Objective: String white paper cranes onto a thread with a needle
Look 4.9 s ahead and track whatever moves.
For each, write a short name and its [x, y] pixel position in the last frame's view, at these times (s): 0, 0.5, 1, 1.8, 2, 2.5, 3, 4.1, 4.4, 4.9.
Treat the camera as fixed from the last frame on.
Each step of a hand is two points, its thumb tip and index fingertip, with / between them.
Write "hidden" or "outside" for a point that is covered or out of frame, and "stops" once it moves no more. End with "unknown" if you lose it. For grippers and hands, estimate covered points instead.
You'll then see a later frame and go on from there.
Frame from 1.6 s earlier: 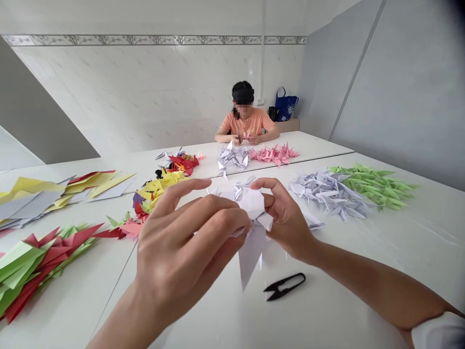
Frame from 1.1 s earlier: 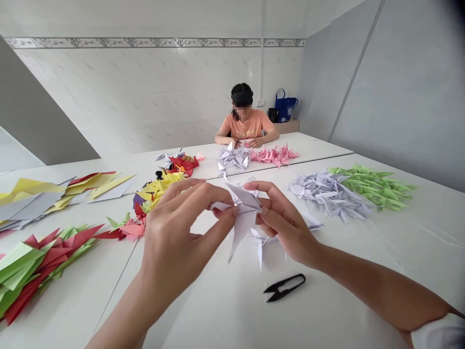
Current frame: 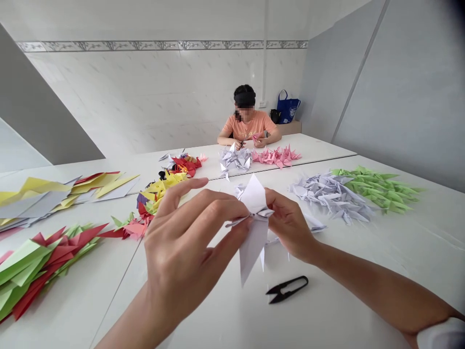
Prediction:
right hand: [256, 213]/[259, 219] [256, 216]/[261, 220] [256, 218]/[259, 221] [257, 218]/[262, 222] [258, 216]/[266, 223] [260, 216]/[263, 222] [259, 215]/[263, 222] stops

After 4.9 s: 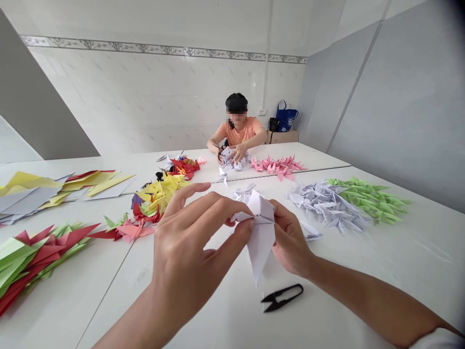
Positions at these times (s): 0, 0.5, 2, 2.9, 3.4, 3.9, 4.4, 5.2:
white paper crane: [260, 225] [260, 225] [257, 221] [263, 245] [263, 246] [258, 241] [279, 278] [279, 278]
threaded sewing needle: hidden hidden hidden hidden [287, 188] [375, 154] [283, 210] [275, 210]
string of white paper cranes: hidden hidden [272, 245] [272, 245] [272, 245] [304, 235] [293, 245] [288, 246]
left hand: [242, 215]/[246, 224] [243, 216]/[248, 221] [246, 216]/[249, 226] [259, 236]/[251, 238] [260, 238]/[255, 247] [255, 230]/[257, 235] [271, 229]/[279, 226] [255, 219]/[258, 226]
right hand: [260, 221]/[265, 229] [259, 221]/[263, 229] [284, 212]/[271, 212] [259, 237]/[263, 235] [290, 177]/[290, 187] [390, 137]/[372, 159] [294, 201]/[294, 204] [286, 201]/[291, 206]

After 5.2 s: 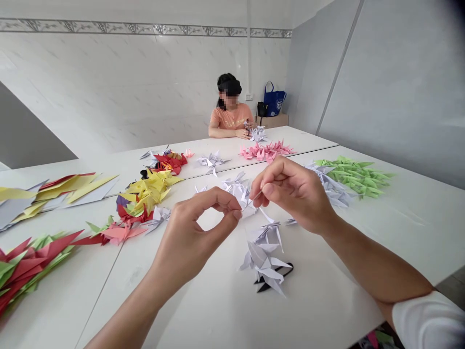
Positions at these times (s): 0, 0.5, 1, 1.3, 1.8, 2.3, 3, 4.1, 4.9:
white paper crane: [264, 265] [264, 265] [264, 265] [264, 265] [264, 265] [264, 265] [237, 244] [257, 175] [253, 152]
threaded sewing needle: [251, 200] [253, 199] [251, 201] [252, 200] [252, 200] [268, 181] hidden hidden hidden
string of white paper cranes: [269, 234] [268, 234] [267, 234] [268, 233] [268, 233] [269, 233] [253, 231] [257, 221] [240, 226]
left hand: [235, 210]/[238, 217] [236, 209]/[237, 215] [234, 205]/[234, 215] [234, 202]/[233, 213] [234, 203]/[233, 212] [253, 218]/[256, 235] [198, 188]/[218, 201] [244, 214]/[241, 177] [251, 222]/[256, 224]
right hand: [261, 190]/[268, 194] [263, 188]/[270, 193] [262, 189]/[271, 194] [263, 188]/[271, 193] [262, 189]/[272, 194] [272, 174]/[279, 183] [229, 247]/[227, 238] [252, 90]/[253, 129] [245, 52]/[249, 80]

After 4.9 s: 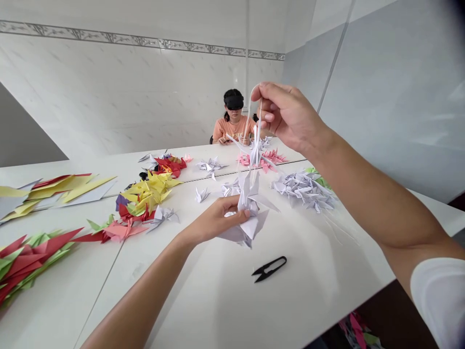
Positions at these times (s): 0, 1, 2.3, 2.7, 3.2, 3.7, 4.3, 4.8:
white paper crane: [256, 154] [262, 166] [265, 180] [274, 172] [278, 169] [330, 152] hidden hidden
string of white paper cranes: [247, 208] [256, 214] [247, 221] [251, 222] [262, 212] [289, 151] [290, 182] [294, 179]
left hand: [253, 211]/[256, 215] [257, 215]/[258, 217] [253, 206]/[251, 210] [261, 216]/[258, 212] [265, 204]/[266, 208] [290, 156]/[299, 147] [291, 192]/[292, 178] [289, 184]/[293, 176]
right hand: [254, 84]/[256, 102] [260, 72]/[270, 91] [272, 74]/[280, 91] [287, 67]/[294, 85] [303, 67]/[306, 84] [387, 83]/[381, 101] [383, 215]/[375, 227] [359, 231]/[358, 226]

